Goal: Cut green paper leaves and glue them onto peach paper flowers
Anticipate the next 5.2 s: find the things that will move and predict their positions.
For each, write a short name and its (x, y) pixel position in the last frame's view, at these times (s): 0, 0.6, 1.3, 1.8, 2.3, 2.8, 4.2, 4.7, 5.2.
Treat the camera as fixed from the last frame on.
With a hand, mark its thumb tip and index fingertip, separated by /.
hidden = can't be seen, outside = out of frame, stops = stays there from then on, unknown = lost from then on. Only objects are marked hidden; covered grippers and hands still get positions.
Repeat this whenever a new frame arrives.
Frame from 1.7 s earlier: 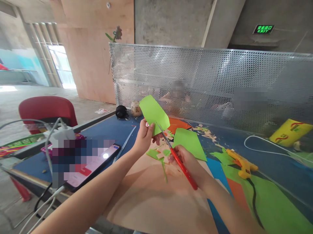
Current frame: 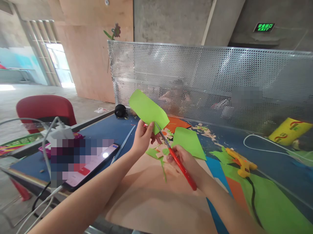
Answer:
light green paper piece: (149, 111) (152, 116) (152, 117) (152, 116) (153, 118) (154, 117) (157, 120) (159, 120) (160, 119)
left hand: (155, 122)/(152, 123) (152, 120)/(153, 123) (152, 120)/(154, 123) (152, 121)/(154, 124) (152, 121)/(154, 124) (154, 122)/(155, 125) (158, 124)/(158, 129) (160, 126)/(159, 130) (162, 127)/(160, 132)
right hand: (163, 158)/(170, 155) (163, 159)/(170, 155) (163, 157)/(171, 156) (164, 156)/(173, 157) (165, 154)/(175, 158) (167, 151)/(174, 157) (168, 149)/(173, 155) (167, 150)/(173, 154) (168, 152)/(174, 153)

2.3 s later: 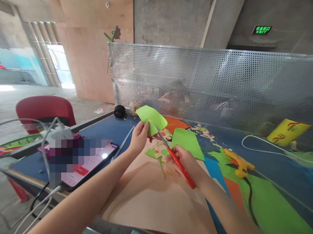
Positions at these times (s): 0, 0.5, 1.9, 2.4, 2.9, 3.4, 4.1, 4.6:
light green paper piece: (152, 119) (152, 118) (156, 120) (158, 121) (158, 120) (158, 119) (159, 120) (161, 121)
left hand: (151, 122)/(153, 125) (152, 123)/(154, 125) (156, 125)/(156, 129) (158, 127)/(158, 131) (160, 128)/(159, 133) (159, 128)/(158, 134) (156, 126)/(153, 133) (158, 127)/(158, 132)

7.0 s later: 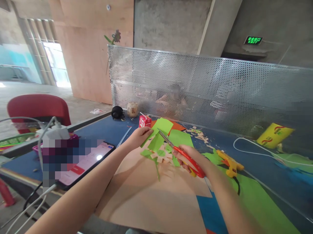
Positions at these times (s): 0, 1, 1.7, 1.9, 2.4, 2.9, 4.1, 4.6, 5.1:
red-handled scissors: (179, 151) (179, 151) (181, 149) (182, 146) (179, 141) (181, 144) (194, 158) (184, 168) hidden
light green paper piece: (154, 132) (152, 137) (149, 142) (150, 141) (164, 143) (158, 139) (155, 123) (155, 127) (158, 128)
light green paper offcut strip: (161, 133) (163, 133) (166, 138) (168, 144) (170, 147) stops
left hand: (154, 132)/(151, 137) (156, 136)/(151, 141) (157, 138)/(150, 143) (156, 135)/(153, 141) (161, 149)/(167, 139) (162, 140)/(163, 135) (158, 130)/(155, 133) (161, 136)/(157, 138) (162, 139)/(157, 140)
right hand: (171, 153)/(176, 155) (173, 155)/(179, 154) (175, 153)/(182, 152) (175, 147)/(183, 148) (172, 144)/(180, 140) (173, 145)/(180, 141) (183, 156)/(190, 159) (176, 169)/(180, 170) unknown

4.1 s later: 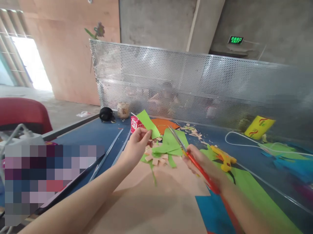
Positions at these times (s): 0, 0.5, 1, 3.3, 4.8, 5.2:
red-handled scissors: (191, 158) (181, 170) hidden (181, 171) (178, 170) (179, 170)
light green paper piece: (148, 124) (148, 128) (152, 130) (151, 130) (153, 133) (153, 133)
left hand: (151, 131)/(148, 135) (154, 138)/(150, 141) (157, 141)/(151, 143) (157, 142)/(154, 142) (153, 137)/(152, 143) (154, 137)/(154, 142)
right hand: (180, 158)/(187, 160) (172, 172)/(177, 172) unknown

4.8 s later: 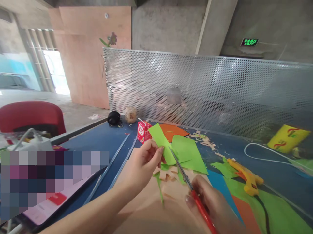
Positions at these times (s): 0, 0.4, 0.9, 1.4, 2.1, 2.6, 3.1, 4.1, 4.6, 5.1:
light green paper piece: (162, 143) (162, 143) (164, 146) (165, 147) (167, 149) (168, 151) (169, 152) (169, 156) (170, 158) (171, 158)
left hand: (162, 148)/(160, 154) (163, 148)/(163, 153) (166, 151)/(166, 156) (166, 152)/(166, 158) (166, 151)/(167, 161) (169, 153)/(169, 165) (169, 153)/(168, 167) (165, 149)/(165, 161) (166, 151)/(165, 162) (166, 151)/(165, 163)
right hand: (182, 194)/(195, 200) (183, 193)/(197, 199) (184, 191)/(194, 198) (183, 190)/(194, 198) (183, 189)/(193, 197) (184, 188)/(193, 196) (183, 189)/(195, 197) (184, 188)/(194, 197) (185, 189)/(190, 195) (184, 189)/(192, 198)

